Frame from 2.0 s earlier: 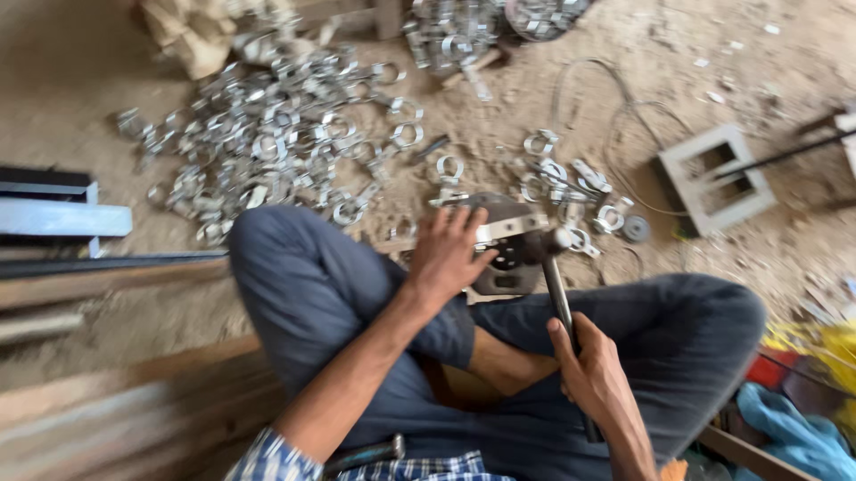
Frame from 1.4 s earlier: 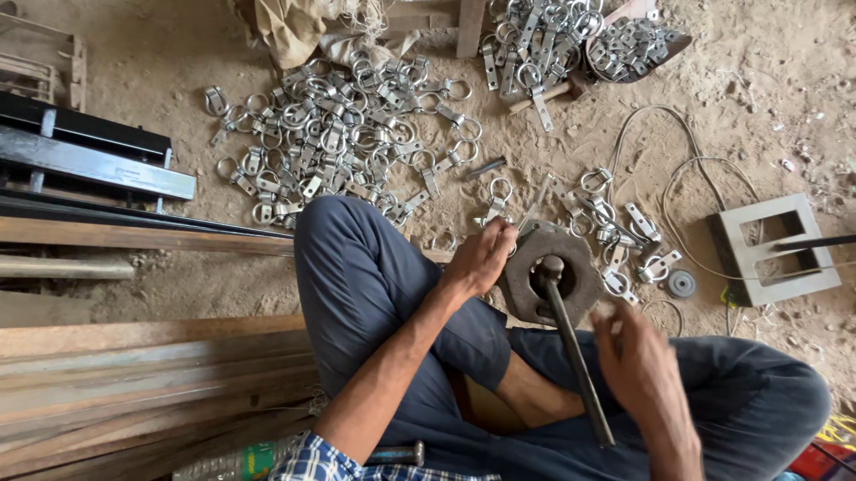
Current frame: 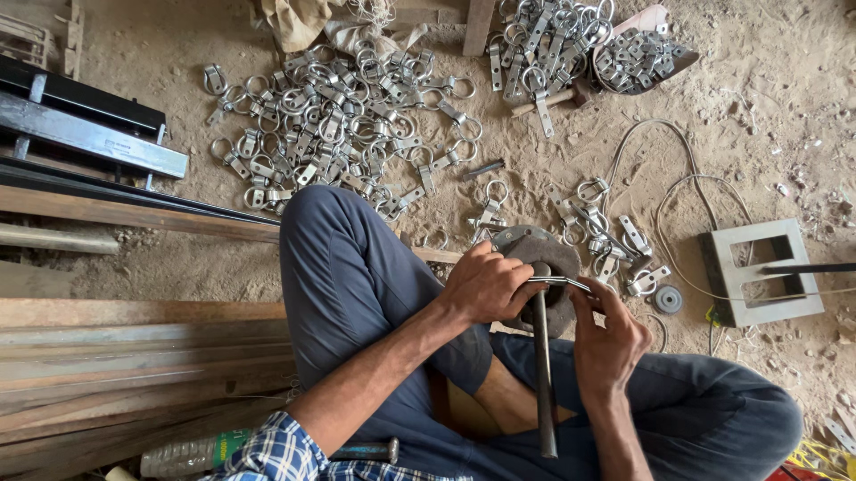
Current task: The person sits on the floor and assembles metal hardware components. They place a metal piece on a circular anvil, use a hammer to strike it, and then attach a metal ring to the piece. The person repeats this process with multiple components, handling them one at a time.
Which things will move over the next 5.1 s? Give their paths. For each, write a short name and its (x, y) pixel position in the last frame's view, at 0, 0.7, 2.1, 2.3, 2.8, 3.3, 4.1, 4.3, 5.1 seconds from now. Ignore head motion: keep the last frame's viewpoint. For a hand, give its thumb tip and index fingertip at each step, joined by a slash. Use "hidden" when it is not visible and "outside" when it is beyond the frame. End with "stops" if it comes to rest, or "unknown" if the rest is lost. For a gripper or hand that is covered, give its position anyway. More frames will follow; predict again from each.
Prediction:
steel bracket with ring: (544, 279) (546, 305) (546, 304) (547, 306) (548, 300) (547, 299) (545, 295) (532, 293) (466, 246)
small flat metal offcut: hidden hidden hidden hidden hidden hidden hidden (602, 312) outside
left hand: (546, 291)/(514, 290) (546, 318)/(528, 304) (544, 319)/(527, 304) (545, 321)/(524, 307) (548, 316)/(518, 302) (548, 316)/(517, 301) (547, 312)/(518, 296) (539, 308)/(515, 296) (496, 243)/(478, 246)
right hand: (575, 290)/(584, 280) (592, 301)/(578, 342) (584, 303)/(579, 343) (590, 298)/(581, 339) (590, 295)/(581, 335) (591, 297)/(583, 337) (590, 298)/(585, 335) (626, 298)/(608, 344) outside

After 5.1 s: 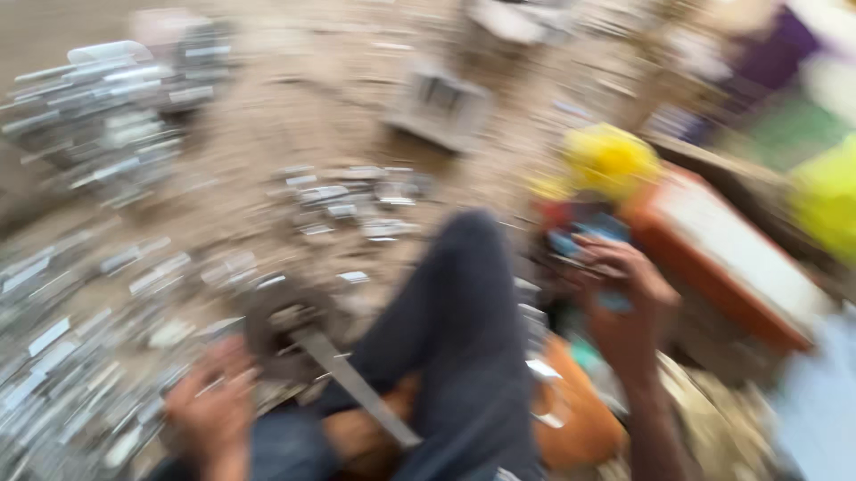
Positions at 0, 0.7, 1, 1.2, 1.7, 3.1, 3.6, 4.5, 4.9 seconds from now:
hammer with dark metal handle: (345, 374) (345, 374) (345, 374) (351, 369) (351, 354) (313, 336) (313, 344) (320, 331) (330, 312)
steel bracket with ring: (214, 385) (232, 375) (227, 375) (251, 375) (279, 319) (283, 318) (281, 323) (270, 321) (231, 344)
left hand: (227, 352)/(229, 364) (234, 341)/(239, 353) (262, 377)/(232, 365) (281, 369)/(228, 356) (289, 345)/(277, 306) (307, 338)/(279, 308) (303, 336)/(274, 319) (267, 370)/(235, 314) (208, 353)/(221, 346)
right hand: (587, 274)/(590, 261) (704, 296)/(708, 277) (419, 332)/(399, 325) (346, 404)/(352, 361) (363, 375)/(340, 343) (341, 369)/(309, 338) (336, 378)/(304, 343) (345, 363)/(321, 324) (348, 350)/(339, 310)

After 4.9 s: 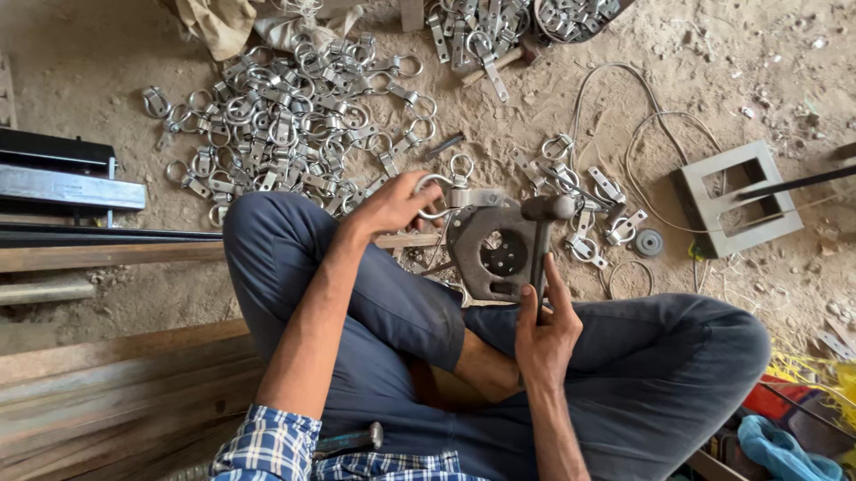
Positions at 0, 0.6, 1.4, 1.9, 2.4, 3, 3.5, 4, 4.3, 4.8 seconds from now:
hammer with dark metal handle: (539, 251) (514, 253) (520, 253) (554, 246) (635, 156) (564, 226) (563, 228) (550, 246) (551, 231) (553, 218)
steel bracket with ring: (455, 198) (466, 208) (466, 212) (474, 213) (469, 215) (463, 211) (464, 209) (466, 210) (468, 212) (474, 214)
left hand: (443, 188)/(445, 193) (460, 211)/(433, 207) (462, 214)/(440, 210) (466, 214)/(448, 209) (463, 212)/(442, 210) (461, 206)/(438, 206) (464, 200)/(438, 203) (465, 207)/(436, 209) (472, 206)/(446, 190) (469, 206)/(451, 209)
right hand: (527, 286)/(551, 256) (510, 288)/(519, 251) (518, 291)/(527, 252) (549, 279)/(562, 249) (633, 178)/(641, 177) (566, 237)/(579, 232) (569, 242)/(580, 234) (557, 261)/(567, 253) (557, 242)/(570, 234) (562, 234)/(569, 228)

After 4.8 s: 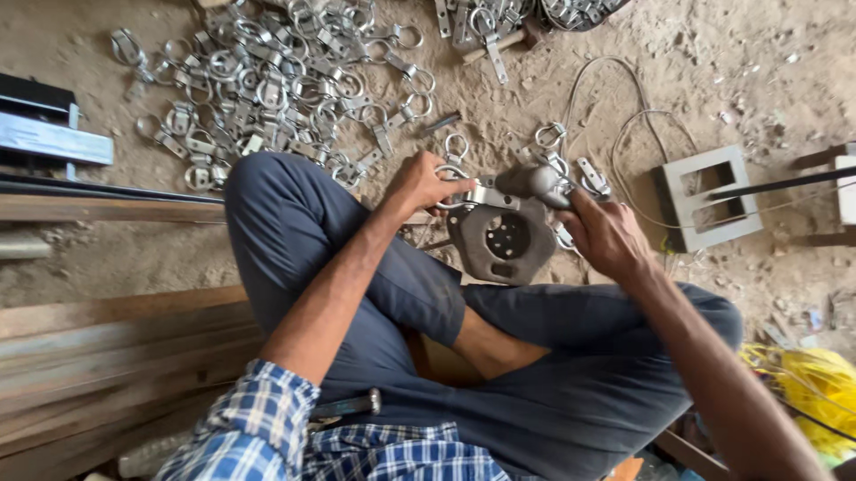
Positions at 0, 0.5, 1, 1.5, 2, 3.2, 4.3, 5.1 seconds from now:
hammer with dark metal handle: (559, 199) (591, 190) (567, 215) (584, 198) (561, 230) (559, 253) stops
steel bracket with ring: (475, 194) (476, 197) (476, 200) (336, 18) hidden hidden hidden hidden
left hand: (471, 185)/(452, 187) (475, 192)/(450, 194) (475, 197)/(443, 196) (312, 96)/(353, 89) (268, 108)/(295, 85) (287, 117)/(317, 98) (341, 23)/(351, 40) (414, 151)/(405, 151)
right hand: (564, 217)/(570, 212) (588, 204)/(591, 214) (576, 226)/(582, 229) (589, 212)/(601, 213) (558, 240)/(572, 229) (345, 254)/(349, 227) (404, 296)/(410, 291) (514, 263)/(514, 264)

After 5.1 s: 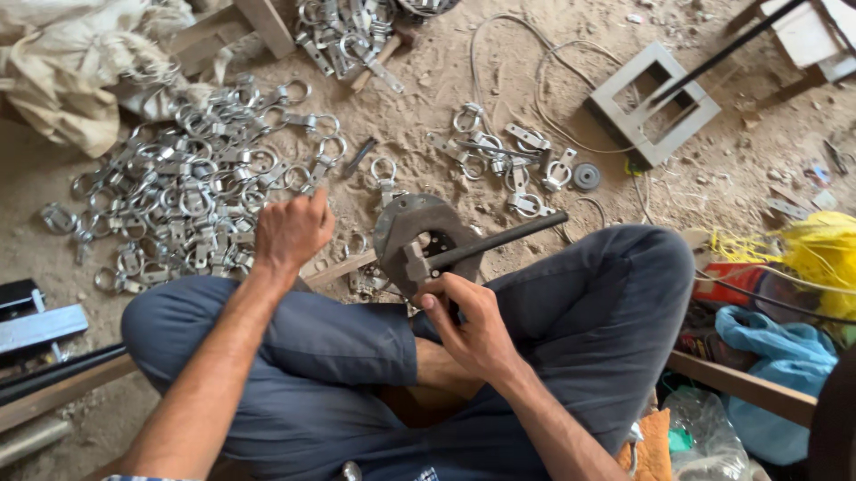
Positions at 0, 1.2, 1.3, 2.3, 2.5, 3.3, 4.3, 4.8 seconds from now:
left hand: (324, 206)/(315, 209) (240, 143)/(234, 146) (285, 159)/(278, 153) (495, 219)/(471, 184) (495, 234)/(466, 217) (468, 224)/(451, 211) (468, 230)/(450, 209) (467, 234)/(453, 213)
right hand: (421, 295)/(423, 295) (454, 290)/(451, 293) (452, 289)/(451, 291) (603, 229)/(585, 230) (656, 154)/(633, 166) (526, 166)/(518, 167) (535, 227)/(525, 213) (540, 235)/(522, 225)

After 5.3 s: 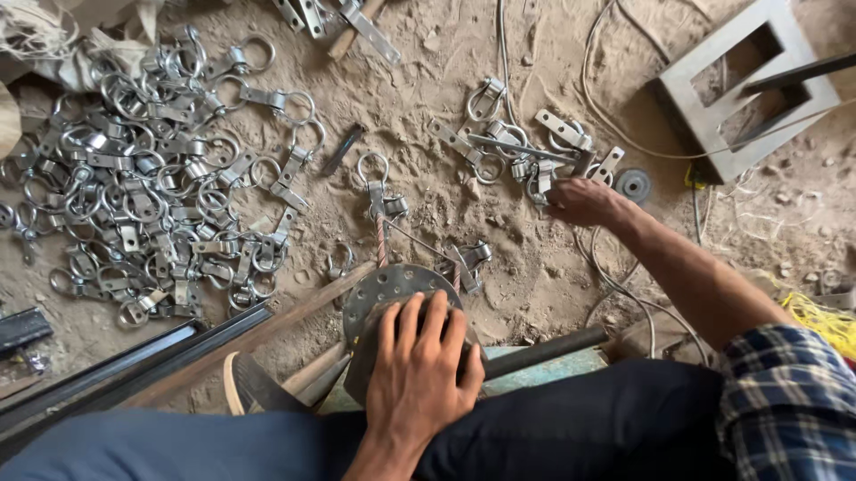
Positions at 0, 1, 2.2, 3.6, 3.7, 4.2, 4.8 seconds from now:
hammer with dark metal handle: (508, 362) (508, 362) (505, 408) (462, 340) (461, 339) (462, 338) (469, 340)
steel bracket with ring: (551, 198) (444, 329) outside outside outside outside outside
left hand: (474, 348)/(451, 313) (429, 371)/(396, 309) (387, 406)/(390, 368) (408, 394)/(392, 340) (410, 393)/(394, 341) stops
right hand: (551, 212)/(557, 208) (483, 253)/(479, 237) (493, 429)/(509, 432) (504, 425)/(472, 388) (509, 406)/(468, 374) (399, 436)/(453, 381) (416, 447)/(436, 419)

